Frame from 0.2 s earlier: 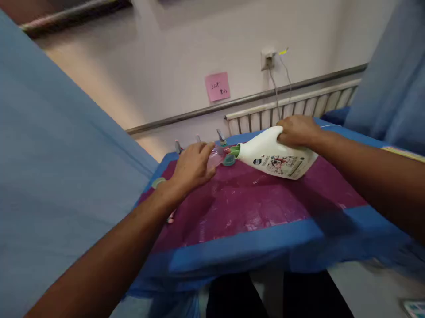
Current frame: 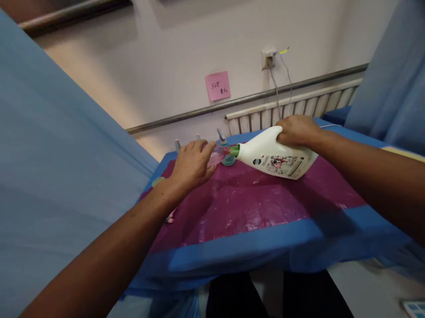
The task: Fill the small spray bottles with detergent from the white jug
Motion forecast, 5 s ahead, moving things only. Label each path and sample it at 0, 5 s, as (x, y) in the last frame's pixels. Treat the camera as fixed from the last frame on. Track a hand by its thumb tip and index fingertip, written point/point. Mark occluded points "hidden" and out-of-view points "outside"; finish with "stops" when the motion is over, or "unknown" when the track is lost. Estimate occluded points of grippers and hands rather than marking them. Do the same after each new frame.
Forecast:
left hand: (212, 165)/(214, 145) (210, 152)/(221, 145)

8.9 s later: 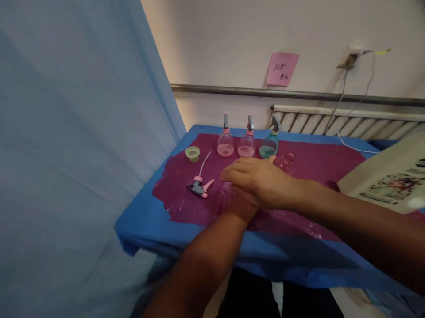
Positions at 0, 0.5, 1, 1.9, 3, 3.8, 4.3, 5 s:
clear pink spray bottle: hidden (280, 167) (273, 171) (285, 172) (288, 176) (292, 180) (294, 181) (288, 181)
pink and grey spray head: (200, 187) (197, 190) (289, 105) (309, 140) (312, 144) (314, 147) (316, 145) (296, 152)
right hand: (230, 186)/(222, 184) (196, 185)/(195, 183) (270, 119)/(272, 108) (298, 147)/(294, 143) (305, 152)/(294, 153) (309, 155)/(293, 155) (310, 150)/(296, 152) (295, 155)/(297, 158)

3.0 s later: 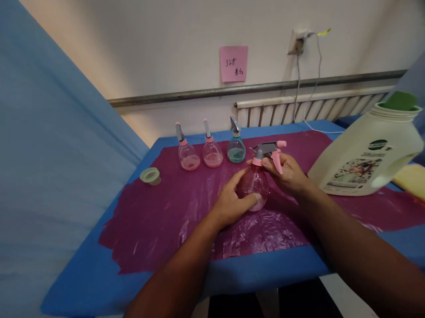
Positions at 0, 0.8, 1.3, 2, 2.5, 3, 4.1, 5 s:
clear pink spray bottle: (254, 188) (256, 196) stops
pink and grey spray head: (268, 152) (271, 155) (271, 153) (255, 163) (251, 158) (254, 160) (256, 157) (259, 160)
left hand: (259, 197)/(251, 169) (260, 197)/(258, 175) (256, 194)/(259, 180) (261, 200)/(250, 164) stops
right hand: (259, 165)/(255, 163) (265, 167)/(254, 165) (265, 162)/(255, 162) (251, 169)/(259, 166) (251, 167)/(259, 164) (258, 165)/(260, 158) (246, 175)/(245, 158) (256, 176)/(255, 170)

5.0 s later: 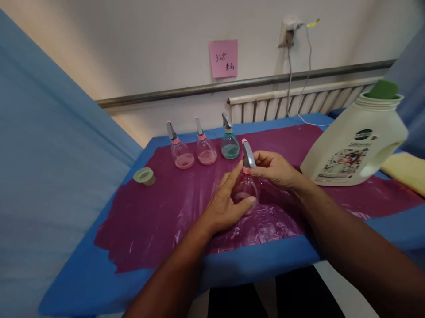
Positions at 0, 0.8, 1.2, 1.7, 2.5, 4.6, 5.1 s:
clear pink spray bottle: (246, 193) (244, 184) (245, 183) (241, 184) (250, 150) (248, 143) (248, 143)
pink and grey spray head: (248, 155) (251, 150) (249, 151) (242, 149) (263, 115) (259, 119) (259, 119)
left hand: (252, 199)/(242, 161) (250, 189)/(232, 157) (253, 191)/(241, 160) (247, 189)/(235, 157) (247, 184)/(229, 157) (236, 182)/(236, 168) (236, 182)/(235, 168)
right hand: (246, 172)/(246, 166) (238, 166)/(248, 160) (233, 166)/(246, 161) (241, 162)/(247, 149) (256, 132)/(266, 123) unknown

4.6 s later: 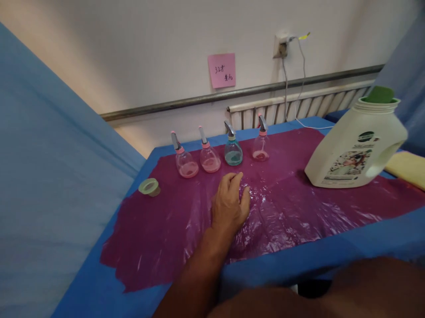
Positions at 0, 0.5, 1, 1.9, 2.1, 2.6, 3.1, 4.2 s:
teal spray bottle: (233, 154) (233, 154) (233, 154) (245, 176) (250, 185) stops
pale green and grey spray head: (230, 131) (230, 131) (230, 131) (244, 146) (249, 160) (253, 164) (250, 164) (254, 173)
left hand: (245, 188)/(244, 173) (244, 188)/(243, 173) (249, 191)/(247, 176) (255, 190)/(234, 165) (264, 196)/(247, 173) (266, 197)/(250, 177) stops

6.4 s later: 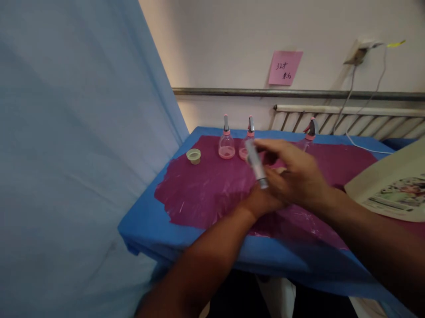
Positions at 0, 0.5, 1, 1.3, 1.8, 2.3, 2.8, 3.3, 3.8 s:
white detergent jug: (395, 183) (395, 183) (395, 183) (395, 183) outside outside outside (390, 169) (382, 171)
teal spray bottle: hidden (292, 179) (286, 179) (282, 180) (283, 178) (285, 179) (286, 179) (281, 177) (268, 162)
pale green and grey spray head: (256, 164) (202, 197) (207, 188) stops
right hand: (258, 165)/(247, 146) (200, 192)/(198, 193) (275, 192)/(265, 177) (408, 187)/(421, 171) outside outside (418, 153)/(409, 147) (376, 149)/(375, 149) (366, 149)/(366, 148)

